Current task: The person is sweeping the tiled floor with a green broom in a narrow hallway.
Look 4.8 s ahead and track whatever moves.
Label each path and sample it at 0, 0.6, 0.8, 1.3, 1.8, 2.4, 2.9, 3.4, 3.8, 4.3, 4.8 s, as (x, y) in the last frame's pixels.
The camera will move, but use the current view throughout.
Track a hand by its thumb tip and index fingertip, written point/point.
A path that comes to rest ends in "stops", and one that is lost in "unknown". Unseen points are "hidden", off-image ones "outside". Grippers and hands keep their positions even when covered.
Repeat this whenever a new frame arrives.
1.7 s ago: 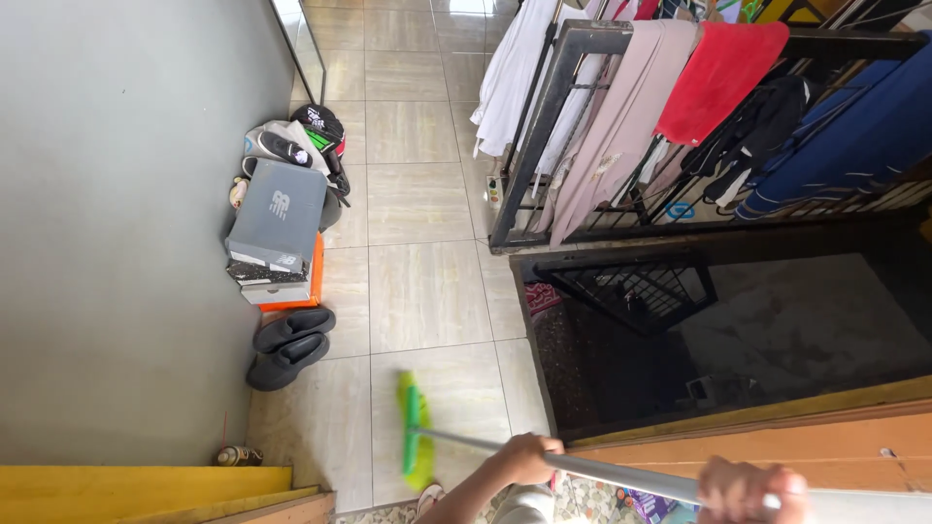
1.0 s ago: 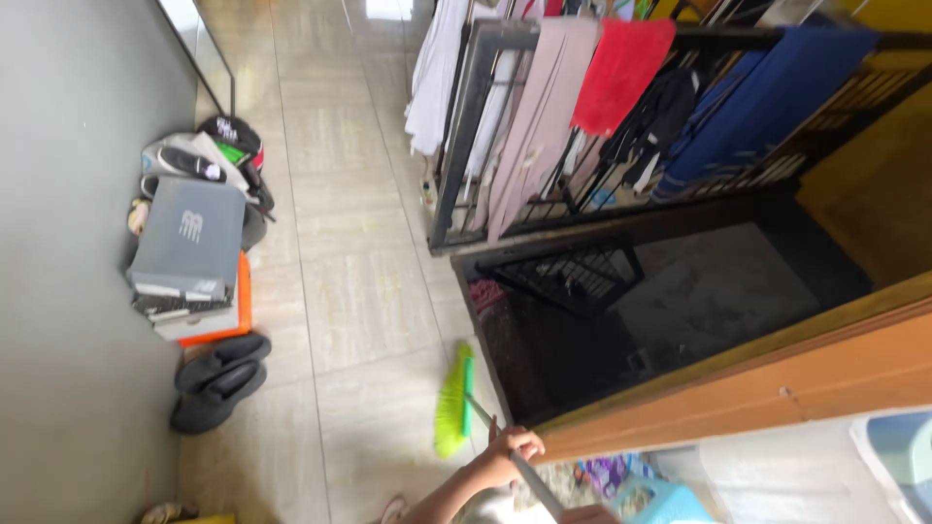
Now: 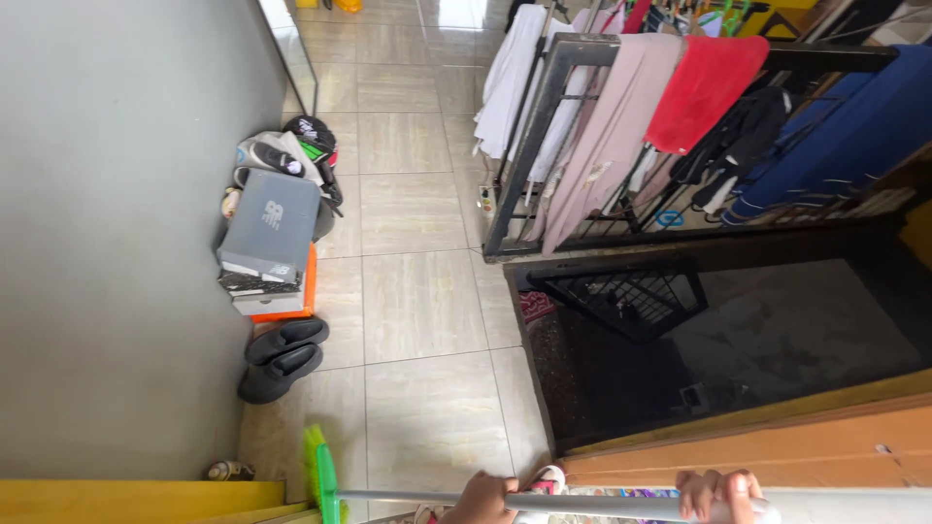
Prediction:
green broom with grey handle: (444, 498) (503, 412) (509, 385) (504, 401) (455, 446) (524, 457) (551, 393) (532, 417) (469, 446) (472, 443) (583, 387)
left hand: (523, 501)/(515, 502) (557, 452)/(563, 429) (527, 411)/(535, 410) (570, 433)/(558, 442) (519, 457)/(518, 452) (589, 492)/(604, 476) (574, 421)/(576, 421) (585, 465)/(591, 461) (528, 462)/(534, 460) (518, 443)/(525, 439) (609, 410)/(613, 409)
right hand: (748, 518)/outside outside outside (827, 509)/outside (770, 460)/(712, 495) outside (588, 517)/(588, 508) outside/(835, 521) (760, 447)/(725, 454) (716, 443)/(692, 466) (757, 488)/(766, 498)

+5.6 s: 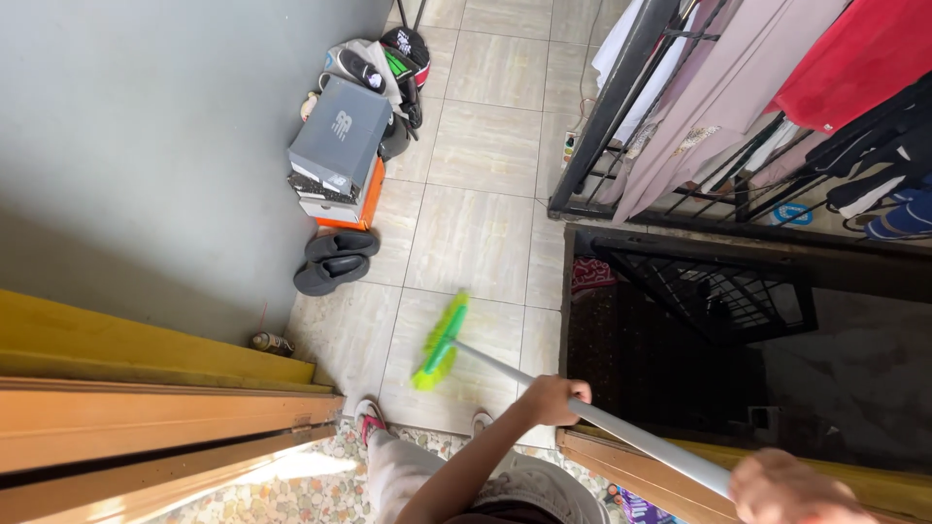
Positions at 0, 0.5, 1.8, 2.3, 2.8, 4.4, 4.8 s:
green broom with grey handle: (515, 376) (413, 359) (604, 413) (550, 406) (451, 361) (508, 398) (449, 373)
left hand: (574, 413)/(582, 406) (451, 379)/(459, 368) (648, 469)/(650, 465) (600, 460)/(606, 460) (489, 382)/(495, 373) (567, 441)/(571, 431) (502, 389)/(504, 384)
right hand: (760, 505)/(765, 518) (572, 407)/(568, 433) outside unknown

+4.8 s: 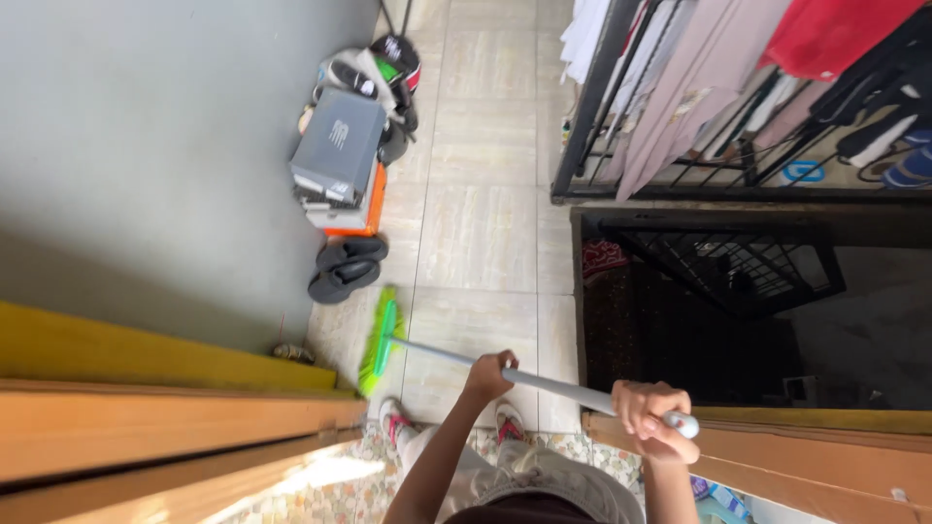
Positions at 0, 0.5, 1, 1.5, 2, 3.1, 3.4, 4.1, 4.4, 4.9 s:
green broom with grey handle: (460, 358) (557, 387) (593, 389) (474, 362) (485, 367) (471, 374) (494, 384) (630, 417) (587, 415) (483, 379)
left hand: (515, 372)/(517, 367) (626, 418)/(627, 419) (666, 427)/(662, 430) (520, 376)/(524, 372) (531, 379)/(541, 378) (516, 378)/(521, 372) (535, 385)/(545, 378) (665, 449)/(672, 443) (646, 438)/(656, 440) (529, 391)/(542, 380)
right hand: (656, 423)/(660, 433) outside outside (707, 410)/(683, 436) (752, 413)/(700, 440) (700, 414)/(675, 432) (774, 432)/(717, 449) outside outside (771, 436)/(700, 440)

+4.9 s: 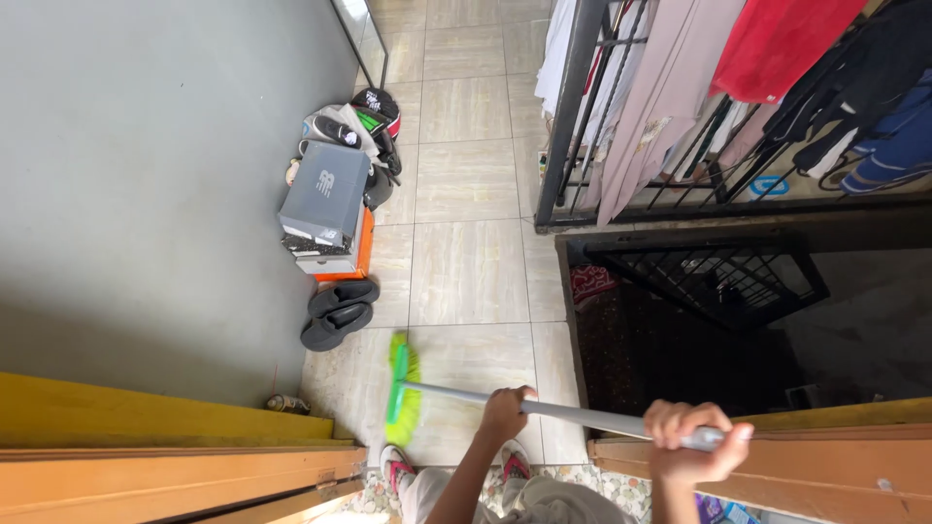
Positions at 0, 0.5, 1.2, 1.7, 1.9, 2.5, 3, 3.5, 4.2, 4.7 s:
green broom with grey handle: (475, 397) (476, 390) (635, 426) (490, 359) (448, 360) (564, 367) (497, 383) (438, 379) (535, 392) (558, 391)
left hand: (523, 408)/(535, 395) (519, 409)/(529, 404) (710, 477)/(728, 477) (523, 376)/(527, 367) (481, 382)/(483, 365) (618, 389)/(617, 383) (572, 390)/(565, 400) (499, 371)/(494, 377) (617, 410)/(615, 406) (632, 424)/(645, 424)
right hand: (748, 428)/(684, 439) (737, 430)/(699, 452) outside (684, 435)/(670, 444) (613, 420)/(609, 436) (630, 431)/(651, 452) (750, 422)/(739, 438) (622, 360)/(621, 387) (835, 487)/(830, 508) unknown

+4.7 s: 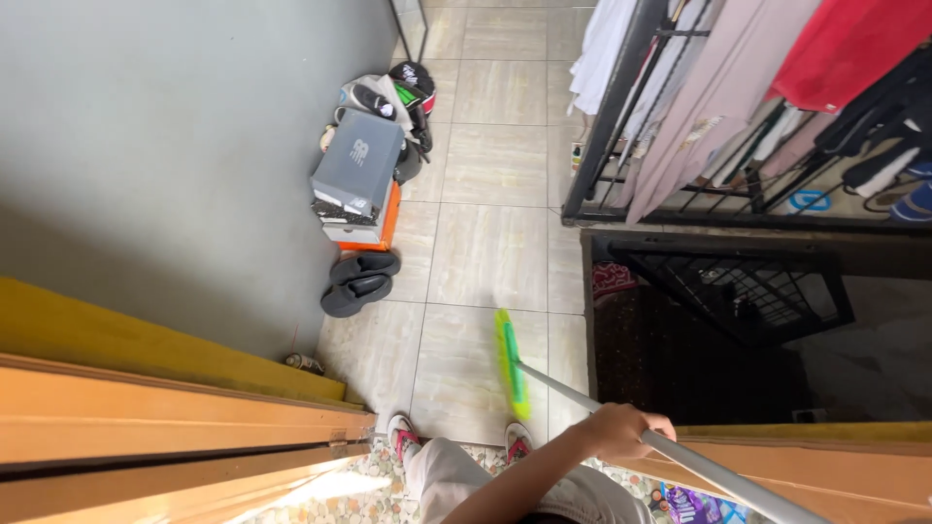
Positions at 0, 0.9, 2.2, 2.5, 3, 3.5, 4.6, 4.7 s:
green broom with grey handle: (580, 399) (525, 377) (486, 333) (488, 332) (593, 377) (544, 407) (441, 256) (444, 264)
left hand: (655, 440)/(668, 441) (578, 393)/(586, 386) (514, 366)/(518, 355) (533, 363)/(515, 338) (651, 428)/(641, 420) (625, 479)/(608, 458) (493, 291)/(479, 285) (488, 299)/(476, 293)

